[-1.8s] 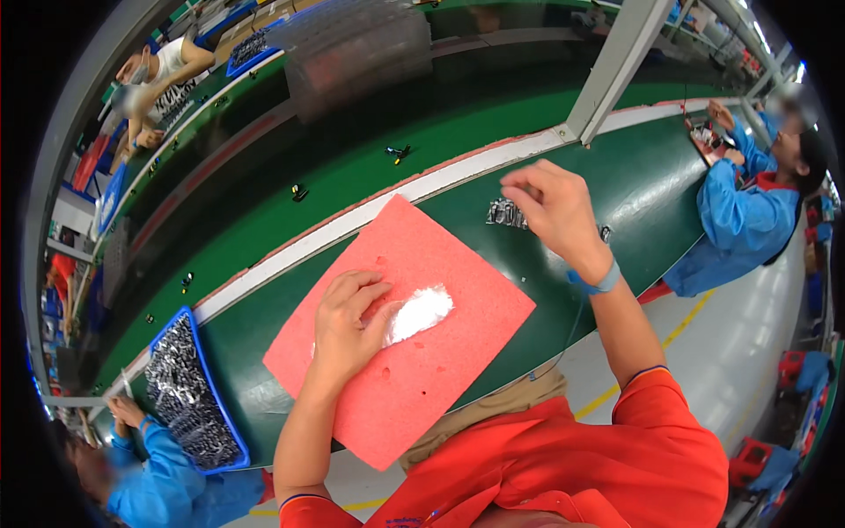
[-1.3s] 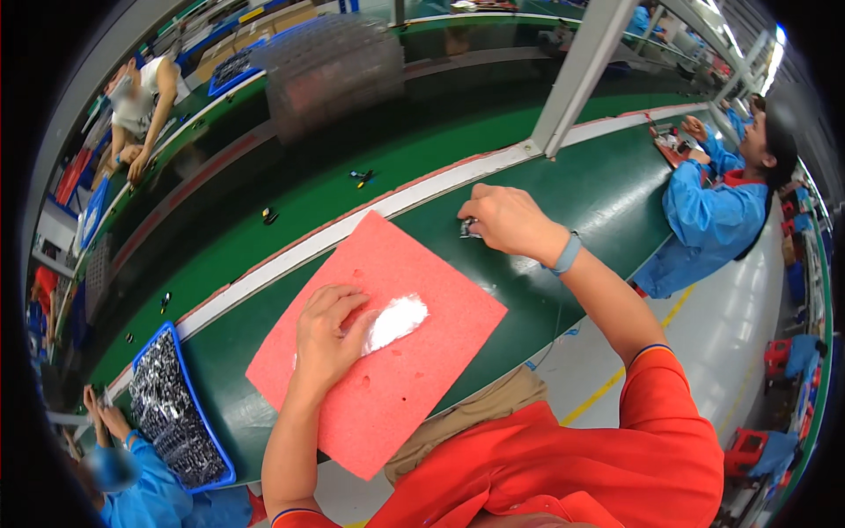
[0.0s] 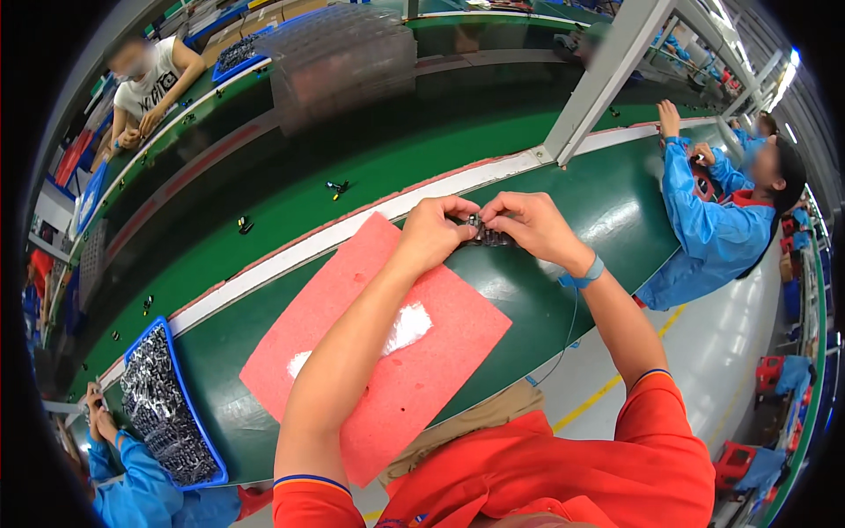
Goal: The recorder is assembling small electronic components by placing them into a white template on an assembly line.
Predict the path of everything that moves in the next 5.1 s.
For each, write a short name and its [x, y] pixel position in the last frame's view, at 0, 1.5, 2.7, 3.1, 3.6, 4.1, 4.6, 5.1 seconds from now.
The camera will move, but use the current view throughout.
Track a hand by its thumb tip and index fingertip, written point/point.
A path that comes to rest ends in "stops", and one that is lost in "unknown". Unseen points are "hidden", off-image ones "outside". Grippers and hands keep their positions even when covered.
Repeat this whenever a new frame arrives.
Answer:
clear strip of black earbud shells: [496, 235] [617, 268] [522, 268] [473, 320] [383, 391] [373, 425] [364, 376] [354, 371]
left hand: [471, 229]/[474, 215] [449, 206]/[450, 194] [529, 314]/[521, 265] [457, 282]/[450, 274] [345, 375]/[347, 370] [370, 428]/[369, 411] [314, 384]/[307, 368] [308, 379]/[296, 361]
right hand: [492, 223]/[488, 217] [660, 251]/[662, 241] [554, 246]/[563, 237] [494, 291]/[502, 247] [442, 385]/[423, 378] [394, 421]/[376, 394] [414, 376]/[404, 366] [397, 367]/[392, 353]

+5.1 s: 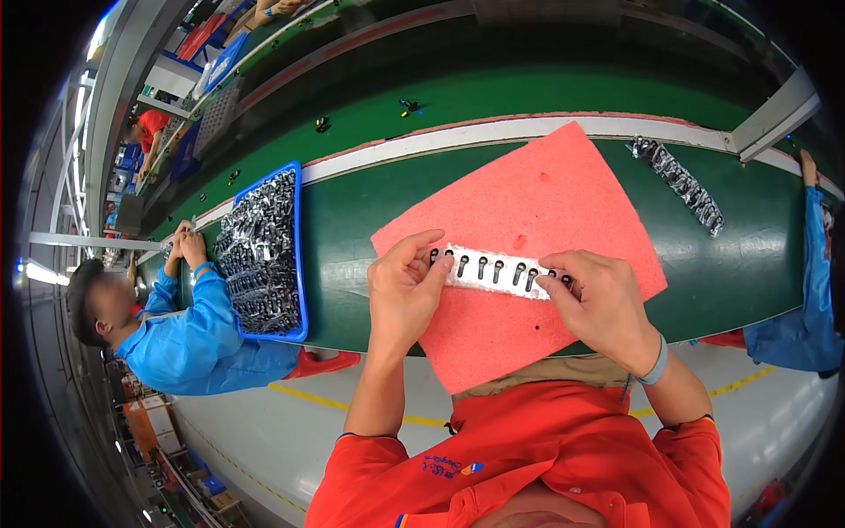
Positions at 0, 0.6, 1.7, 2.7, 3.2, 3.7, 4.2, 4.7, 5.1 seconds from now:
clear strip of black earbud shells: [499, 271] [506, 270] [497, 234] [514, 230] stops
left hand: [444, 262]/[438, 240] [474, 291]/[485, 250] [477, 283]/[456, 198] [498, 296]/[485, 216] [496, 280]/[491, 213] [469, 229]/[443, 182] [449, 147]/[442, 134] [454, 157]/[451, 146] [457, 156]/[454, 146]
right hand: [547, 281]/[549, 266] [548, 305]/[530, 267] [554, 271]/[534, 217] [547, 276]/[548, 204] [543, 274]/[531, 223] [572, 246]/[570, 196] [619, 155]/[632, 179] [613, 176]/[609, 174] [604, 189]/[602, 185]

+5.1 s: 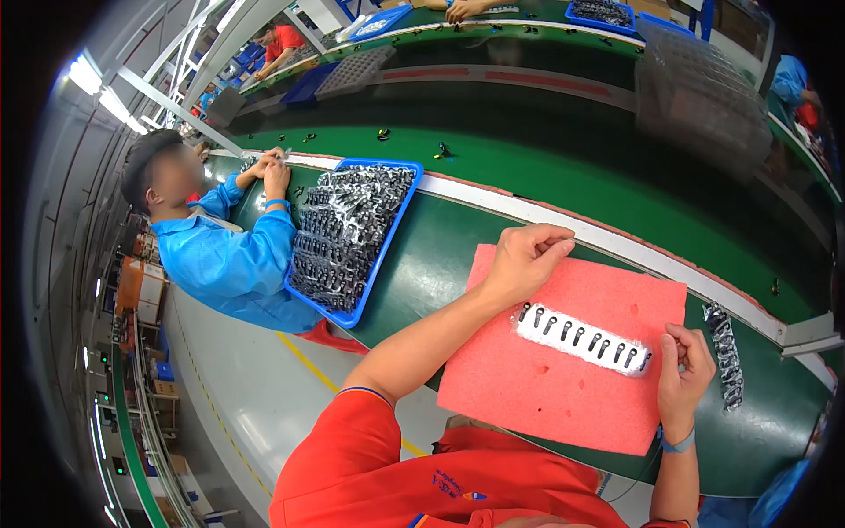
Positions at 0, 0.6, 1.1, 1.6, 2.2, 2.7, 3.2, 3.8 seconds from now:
black earbud shell: [646, 362] [646, 362] [646, 362] [642, 358] [645, 358] [654, 354] [667, 334] hidden
left hand: [568, 245]/[569, 233] [571, 252]/[572, 242] [556, 245]/[559, 237] [586, 370]/[610, 354] [587, 392]/[622, 364] [587, 389]/[618, 360] [585, 383]/[617, 358] [714, 252]/[711, 237]
right hand: [668, 337]/[668, 332] [660, 350]/[664, 343] [662, 356]/[663, 348] [637, 368]/[644, 354] [647, 365]/[648, 354] [662, 359]/[665, 346] [670, 340]/[670, 330] [645, 336]/[646, 332]

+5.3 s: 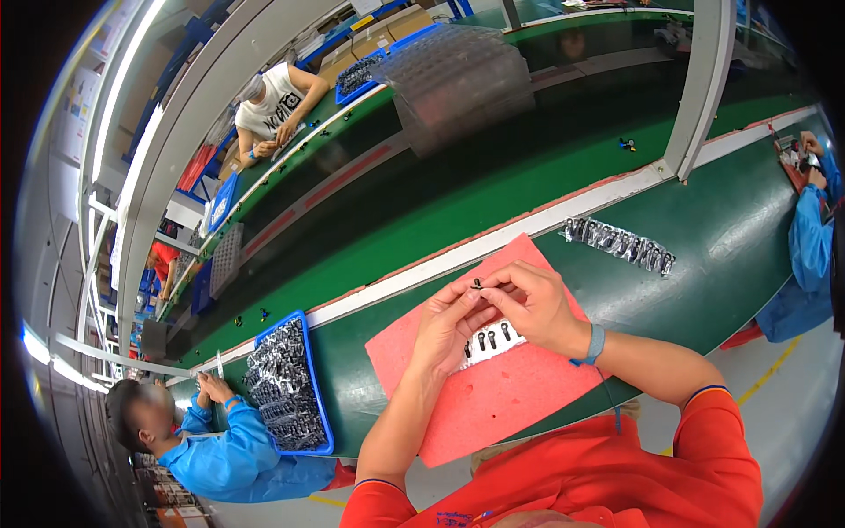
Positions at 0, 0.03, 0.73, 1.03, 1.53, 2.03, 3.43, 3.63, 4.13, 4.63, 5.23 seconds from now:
black earbud shell: [479, 285] [479, 286] [494, 287] [495, 287] [493, 299] [495, 294] [494, 299] stops
earbud body with blue and yellow electronics: [474, 285] [474, 286] [475, 299] [474, 296] [481, 301] [483, 298] [483, 302] [483, 300] [479, 304] stops
left hand: [471, 291]/[477, 284] [472, 290]/[477, 284] [489, 306]/[487, 290] [483, 301]/[482, 282] [492, 310]/[491, 294] [487, 307]/[491, 289] [493, 307]/[494, 293] [493, 306]/[492, 288] [492, 309]/[492, 283] [494, 306]/[493, 284] [493, 313]/[491, 277]
right hand: [489, 294]/[488, 287] [489, 294]/[488, 286] [502, 293]/[502, 288] [507, 291]/[505, 285] [503, 298]/[501, 294] [506, 293]/[502, 290] [503, 299]/[504, 287] [504, 301]/[505, 294] [505, 304]/[515, 302] stops

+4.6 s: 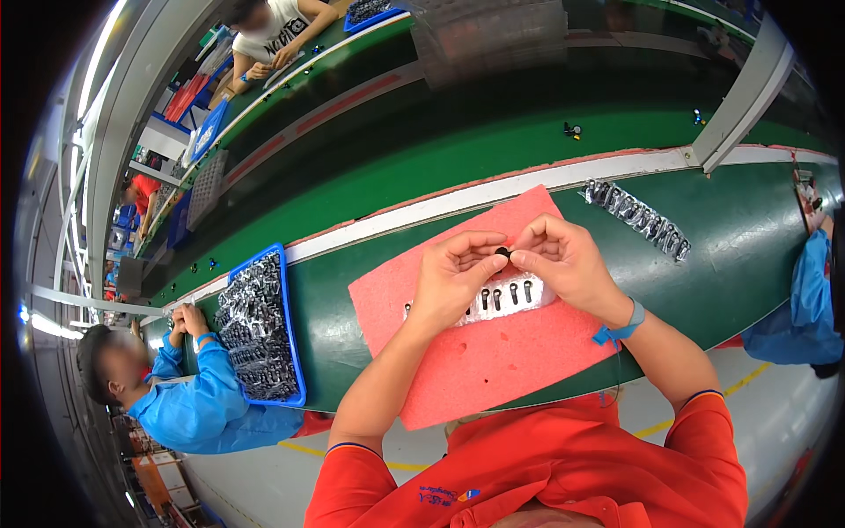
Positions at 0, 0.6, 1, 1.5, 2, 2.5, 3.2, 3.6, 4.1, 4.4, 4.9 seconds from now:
right hand: [517, 257]/[525, 255] [521, 260]/[523, 259] [520, 253]/[524, 247] [526, 247]/[525, 238] [520, 256]/[520, 245] [524, 256]/[530, 258] [519, 259]/[522, 227] [521, 259]/[526, 234] [521, 260]/[531, 246] [521, 262]/[547, 261] [521, 266]/[547, 264]

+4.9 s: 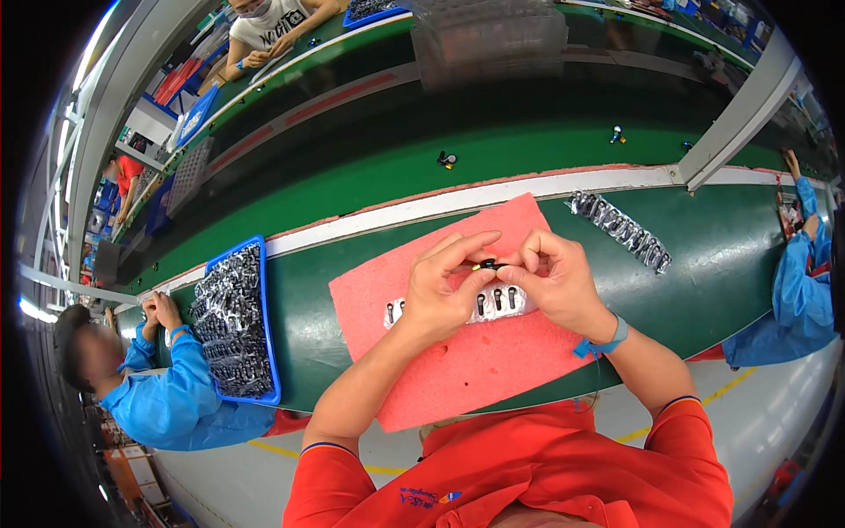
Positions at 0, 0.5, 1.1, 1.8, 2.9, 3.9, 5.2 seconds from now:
black earbud shell: [491, 264] [499, 257] [497, 253] [500, 249] [492, 255] stops
left hand: [485, 274]/[493, 234] [491, 269]/[492, 237] [492, 264]/[495, 246] [487, 263]/[489, 242] [487, 263]/[490, 245] [485, 268]/[486, 251] [488, 268]/[487, 259]
right hand: [505, 271]/[531, 271] [512, 255]/[514, 245] [509, 257]/[502, 247] [513, 254]/[515, 243] [510, 264]/[506, 253] [509, 266]/[520, 267] [506, 265]/[527, 263]

